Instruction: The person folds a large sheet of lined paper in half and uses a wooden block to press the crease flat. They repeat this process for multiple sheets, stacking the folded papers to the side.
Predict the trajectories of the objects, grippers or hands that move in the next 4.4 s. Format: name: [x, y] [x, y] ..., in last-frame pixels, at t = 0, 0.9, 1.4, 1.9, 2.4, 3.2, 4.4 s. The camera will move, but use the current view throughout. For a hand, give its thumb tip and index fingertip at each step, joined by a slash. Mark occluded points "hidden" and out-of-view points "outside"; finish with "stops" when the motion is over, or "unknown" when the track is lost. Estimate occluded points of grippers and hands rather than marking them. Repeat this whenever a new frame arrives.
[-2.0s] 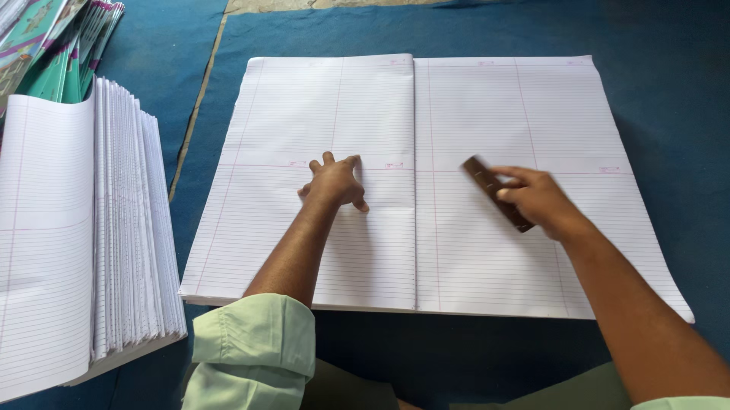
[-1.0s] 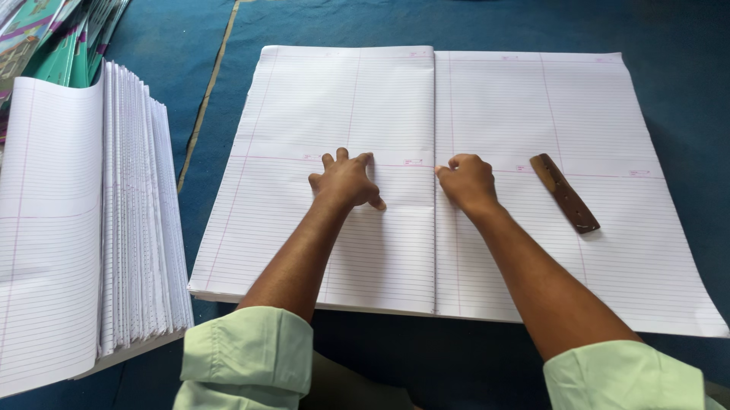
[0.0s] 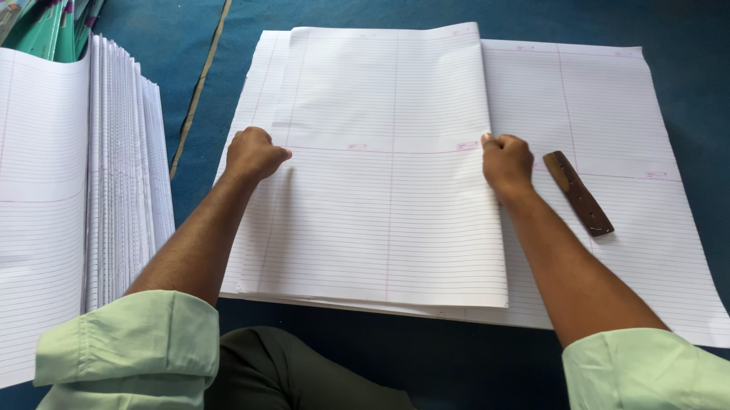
folded bundle of lined paper: [382, 159] [384, 158] [374, 153] [366, 151] [363, 154] stops
left hand: [290, 153]/[273, 152] [292, 157]/[290, 153] [296, 157]/[295, 153] [309, 155]/[299, 152] [323, 160]/[302, 155] [307, 159]/[302, 155] [329, 161]/[326, 159]
right hand: [486, 135]/[487, 161] [452, 148]/[439, 127] [403, 169]/[425, 126] [368, 171]/[393, 126] [361, 168]/[382, 130] [364, 169]/[381, 130] [350, 178]/[381, 136]

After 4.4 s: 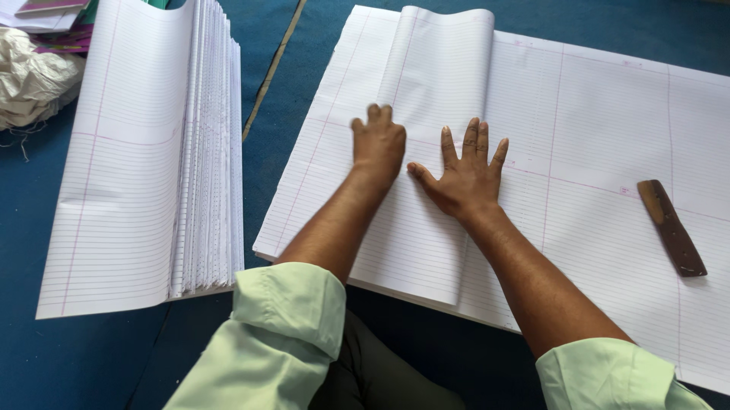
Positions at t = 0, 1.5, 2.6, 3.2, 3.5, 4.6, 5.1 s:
brown wooden block: [672, 228] [658, 227] [525, 188] [481, 190] [486, 145] [500, 40] [504, 28]
left hand: [390, 148]/[386, 146] [400, 189]/[418, 125] [419, 199]/[425, 133] [420, 206]/[423, 130] [418, 210]/[423, 134] [422, 222]/[425, 142] [422, 223]/[428, 143]
right hand: [411, 170]/[448, 132] [626, 195]/[644, 187] [508, 191]/[502, 181] [467, 208]/[457, 179] [474, 161]/[467, 134] [490, 58]/[501, 35] [494, 47]/[509, 26]

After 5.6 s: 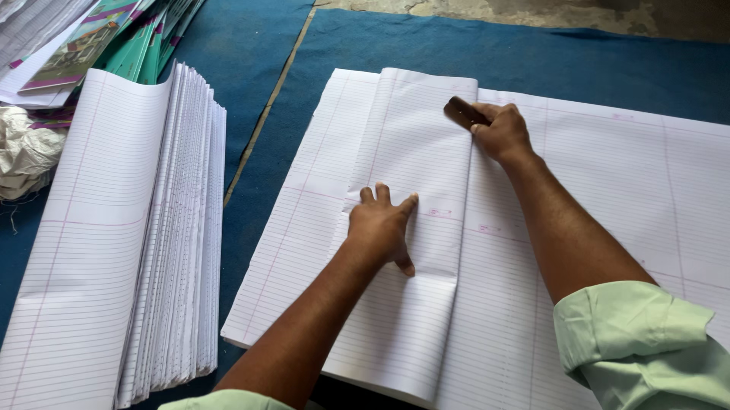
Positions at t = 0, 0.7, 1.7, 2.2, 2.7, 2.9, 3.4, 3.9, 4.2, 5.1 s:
brown wooden block: [476, 121] [465, 200] [448, 356] [450, 375] [618, 292] [618, 295] [647, 330] stops
folded bundle of lined paper: [407, 216] [400, 205] [399, 196] [395, 196] [391, 194] [388, 193] [387, 197] [375, 192] [389, 194] [457, 194]
left hand: [411, 279]/[414, 193] [396, 263]/[411, 183] [399, 250]/[383, 186] [394, 248]/[383, 220] [375, 233]/[383, 213] [389, 232]/[395, 215] [439, 241]/[424, 208] [416, 216]/[414, 205] [424, 200]/[425, 207] [418, 171]/[418, 164]
right hand: [473, 129]/[470, 107] [461, 200]/[451, 178] [446, 340]/[422, 316] [447, 347]/[422, 323] [601, 275]/[607, 249] [608, 285]/[612, 266] [568, 264]/[579, 249] [547, 259]/[554, 245] [543, 254]/[549, 239] [499, 258]/[496, 251]

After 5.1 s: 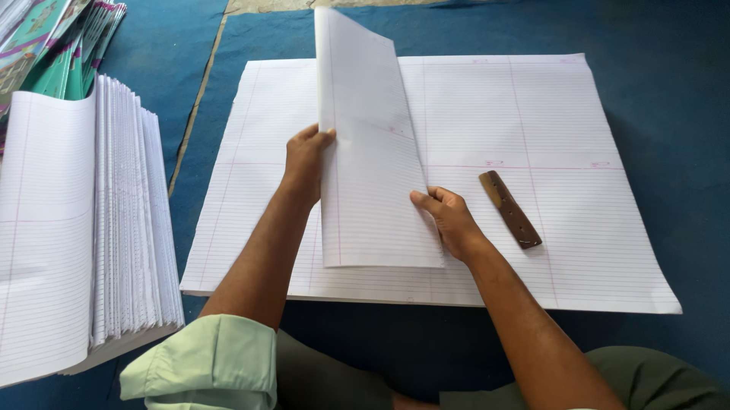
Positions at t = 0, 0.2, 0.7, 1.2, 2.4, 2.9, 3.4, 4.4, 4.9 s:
brown wooden block: [510, 210] [510, 210] [510, 210] [510, 210] [510, 210] [510, 210] [510, 210] [510, 210] [529, 211]
folded bundle of lined paper: [371, 148] [364, 159] [369, 164] [324, 156] [50, 219] [70, 220] [55, 223] stops
left hand: [332, 133]/[336, 131] [324, 167]/[324, 167] [340, 199]/[337, 197] [299, 183]/[286, 170] [61, 255]/[49, 246] [78, 263]/[49, 249] [84, 240]/[61, 203] [365, 224]/[375, 209] [452, 237]/[465, 229]
right hand: [412, 191]/[417, 192] [405, 205]/[413, 198] [410, 204]/[424, 194] [361, 200]/[371, 180] [124, 252]/[149, 226] [143, 263]/[168, 219] [161, 225]/[183, 199] [451, 186]/[467, 158] [517, 221]/[529, 198]

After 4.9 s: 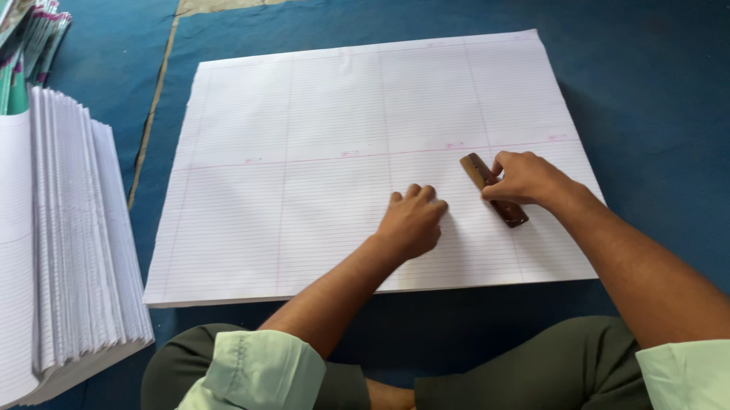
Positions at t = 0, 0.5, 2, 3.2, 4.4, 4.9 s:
brown wooden block: [494, 190] [614, 190] [657, 229] stops
batch of large flat lined sheets: [376, 159] [376, 159] [366, 162] [369, 161] [360, 163] [359, 162]
left hand: [425, 224]/[438, 214] [553, 284]/[552, 255] [552, 203]/[546, 193] [542, 169]/[535, 173] [465, 125]/[487, 131] [486, 137]/[492, 135]
right hand: [487, 202]/[498, 178] [590, 193]/[615, 177] [593, 236]/[597, 242] [579, 247]/[605, 278] [573, 297]/[612, 299] [573, 299]/[611, 302]

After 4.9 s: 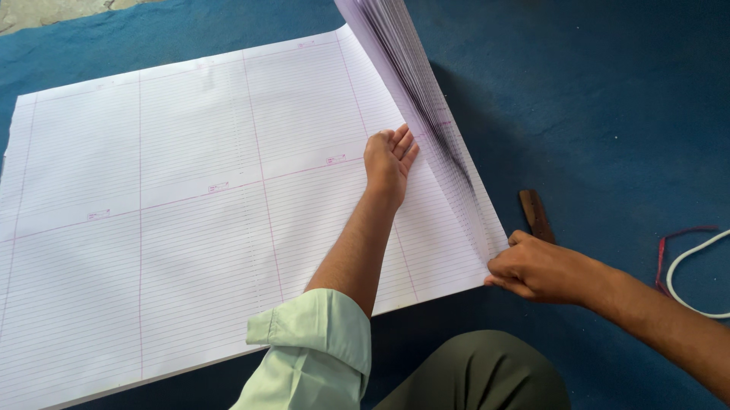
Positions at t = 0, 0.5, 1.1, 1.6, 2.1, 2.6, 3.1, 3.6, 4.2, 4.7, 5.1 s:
left hand: [385, 135]/[394, 130] [431, 127]/[400, 119] [427, 142]/[389, 111] [442, 138]/[422, 127] [439, 139]/[422, 125] [428, 139]/[426, 120] [445, 141]/[426, 128] [443, 143]/[425, 127] [431, 153]/[428, 122] [449, 144]/[433, 132] [441, 144]/[437, 152]

